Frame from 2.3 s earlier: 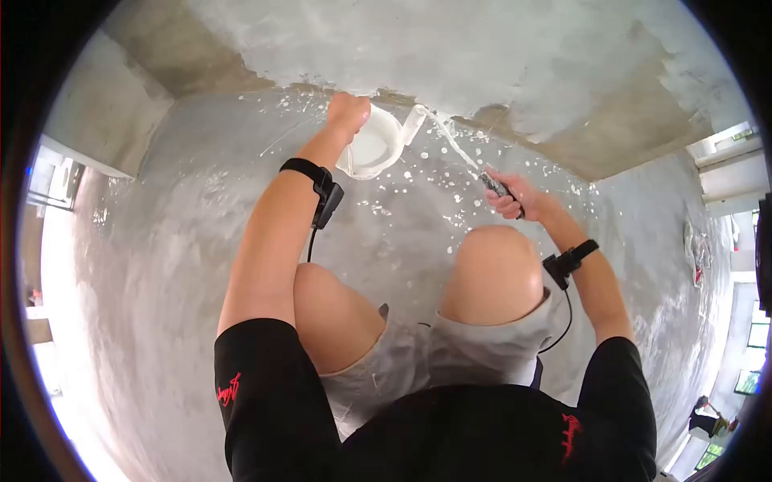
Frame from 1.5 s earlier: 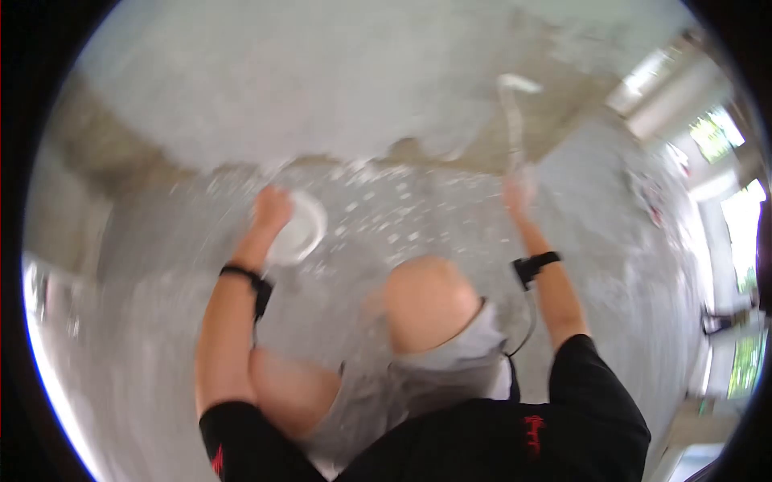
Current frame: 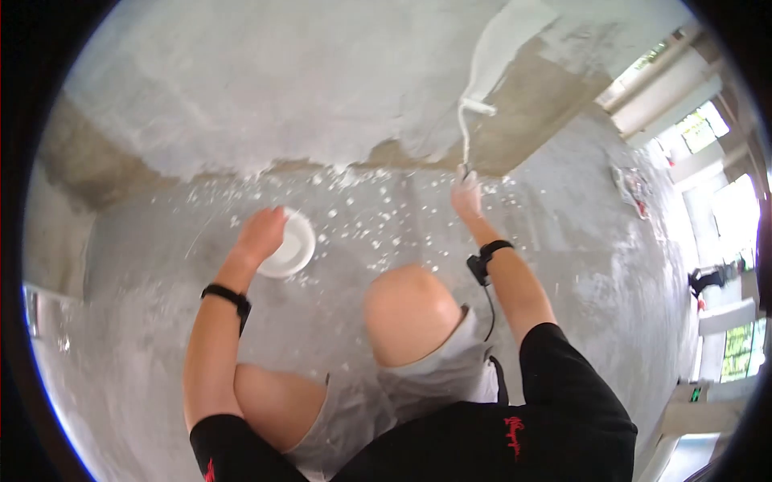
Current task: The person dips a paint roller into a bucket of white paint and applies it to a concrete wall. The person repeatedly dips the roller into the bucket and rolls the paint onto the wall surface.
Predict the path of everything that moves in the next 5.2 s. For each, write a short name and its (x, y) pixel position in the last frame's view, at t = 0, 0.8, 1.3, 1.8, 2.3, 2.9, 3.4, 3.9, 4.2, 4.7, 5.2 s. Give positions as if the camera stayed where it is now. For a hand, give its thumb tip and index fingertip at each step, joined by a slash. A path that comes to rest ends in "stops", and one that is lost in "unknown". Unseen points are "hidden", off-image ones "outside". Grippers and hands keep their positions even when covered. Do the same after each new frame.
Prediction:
small white paint roller: (466, 137) (539, 22) (482, 90) (452, 162) (463, 139) (551, 30) (488, 116) (473, 104) (523, 19) (494, 68) (516, 91)
right hand: (459, 168)/(463, 173) (532, 61)/(532, 77) (475, 125)/(477, 138) (447, 194)/(451, 203) (453, 173)/(457, 181) (542, 63)/(540, 78) (479, 150)/(480, 156) (466, 141)/(469, 152) (513, 54)/(511, 69) (487, 105)/(487, 120) (511, 124)/(508, 138)

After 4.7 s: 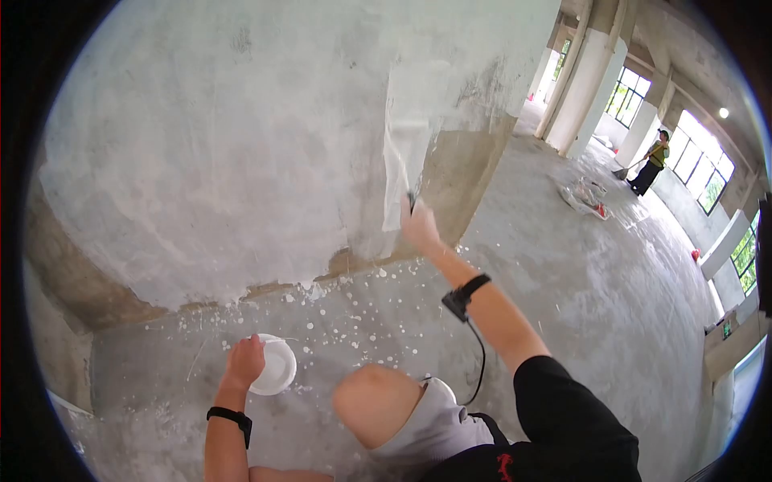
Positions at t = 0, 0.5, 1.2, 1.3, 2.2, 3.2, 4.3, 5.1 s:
small white paint roller: (401, 161) (426, 174) (440, 102) (418, 144) (402, 237) (386, 220) (444, 135) (418, 236)
white paint bucket: (268, 365) (272, 366) (269, 364) (269, 364) (269, 369) (269, 367) (283, 370) (273, 374)
left hand: (262, 345)/(256, 348) (265, 345)/(259, 347) (263, 348)/(258, 350) (263, 345)/(257, 347) (263, 351)/(257, 354) (265, 348)/(259, 351) (277, 349)/(271, 353) (263, 351)/(257, 357)
right hand: (404, 198)/(410, 210) (430, 207)/(434, 218) (439, 138)/(446, 150) (423, 179)/(429, 189) (406, 264)/(413, 272) (390, 253)/(398, 262) (445, 167)/(450, 183) (424, 261)/(430, 271)

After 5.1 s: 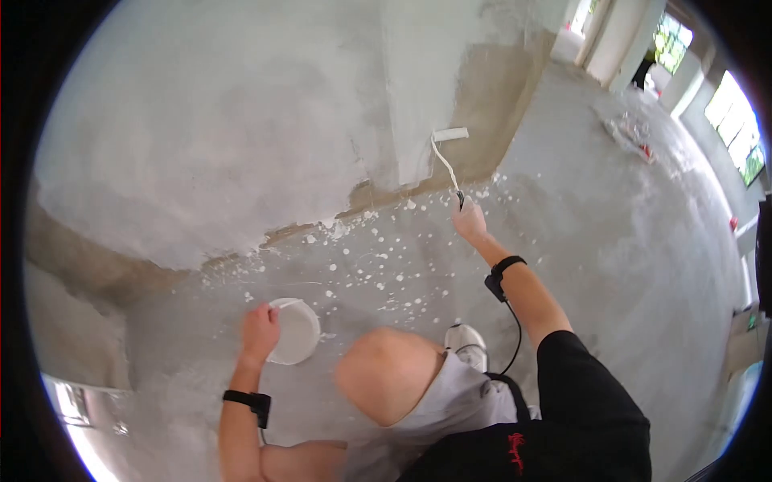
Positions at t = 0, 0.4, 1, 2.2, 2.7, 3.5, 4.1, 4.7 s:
small white paint roller: (448, 165) (447, 186) (464, 37) (425, 212) (417, 206) (440, 22) (430, 155) (447, 160)
right hand: (456, 195)/(462, 206) (457, 212)/(464, 222) (473, 74)/(478, 90) (432, 232)/(438, 243) (423, 221)/(433, 234) (452, 67)/(449, 83) (441, 185)/(439, 209) (460, 189)/(459, 213)

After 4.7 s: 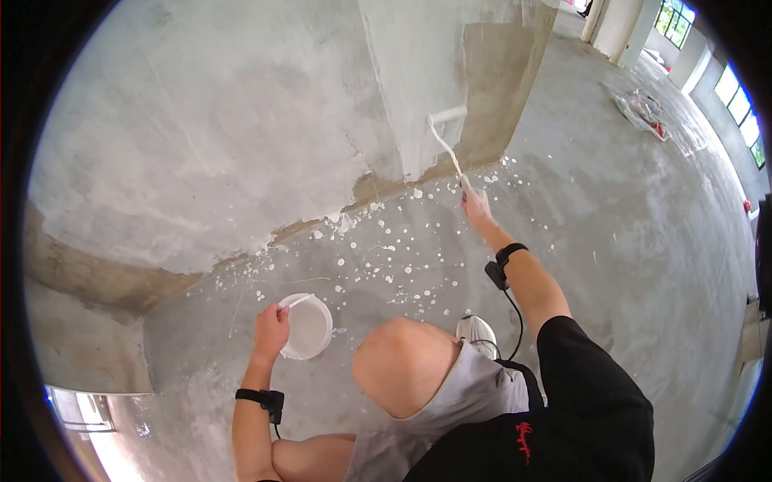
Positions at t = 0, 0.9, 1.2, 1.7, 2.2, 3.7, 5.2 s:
small white paint roller: (449, 148) (456, 158) (454, 167) (469, 26) (456, 155) (440, 177) (443, 194)
left hand: (286, 307)/(283, 315) (290, 306)/(285, 312) (291, 307)/(286, 312) (298, 306)/(292, 310) (299, 309)/(293, 315) (304, 304)/(299, 309) (292, 318)/(289, 322)
right hand: (464, 178)/(464, 202) (470, 182)/(471, 209) (468, 194)/(471, 219) (489, 64)/(487, 98) (470, 182)/(472, 207) (450, 203)/(454, 227) (454, 206)/(459, 227)

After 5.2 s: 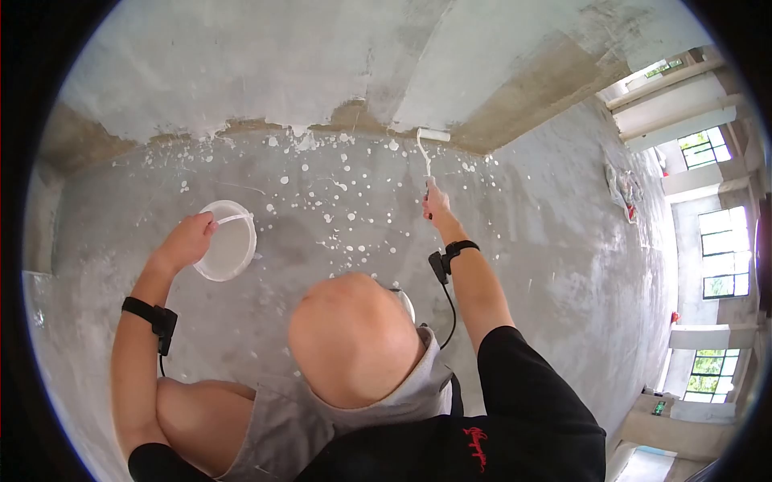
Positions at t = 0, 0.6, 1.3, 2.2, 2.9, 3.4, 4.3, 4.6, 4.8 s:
small white paint roller: (426, 158) (492, 104) (674, 43) (612, 57) (541, 105) (608, 21) (612, 76) (638, 59) (584, 92)
left hand: (213, 224)/(208, 228) (210, 218)/(208, 220) (210, 213)/(205, 216) (210, 211)/(205, 212) stops
right hand: (431, 175)/(425, 197) (492, 138)/(481, 162) (664, 62)/(641, 68) (605, 88)/(582, 108) (540, 138)/(522, 165) (599, 56)/(576, 77) (604, 106)/(583, 124) (629, 90)/(612, 109) (578, 121)/(561, 143)

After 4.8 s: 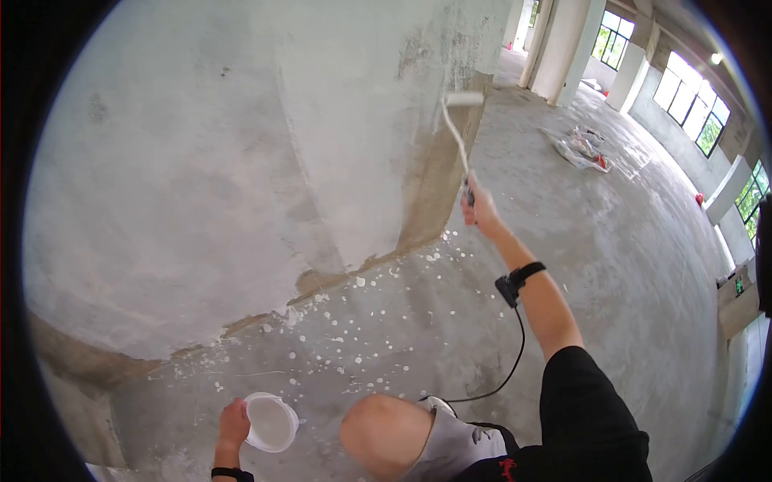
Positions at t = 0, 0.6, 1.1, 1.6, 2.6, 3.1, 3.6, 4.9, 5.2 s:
small white paint roller: (458, 140) (478, 44) (447, 147) (392, 41) (330, 41) (360, 244) (371, 289) (395, 249) (419, 209)
left hand: (245, 405)/(244, 409) (245, 410)/(243, 410) (247, 414)/(242, 417) (247, 411)/(243, 418) (247, 409)/(244, 416) (253, 419)/(247, 426) stops
right hand: (472, 172)/(472, 204) (489, 79)/(478, 112) (461, 178)/(458, 212) (416, 81)/(416, 127) (350, 95)/(341, 144) (379, 270)/(384, 300) (384, 300)/(392, 320) (414, 270)/(415, 294) (434, 241)/(432, 263)

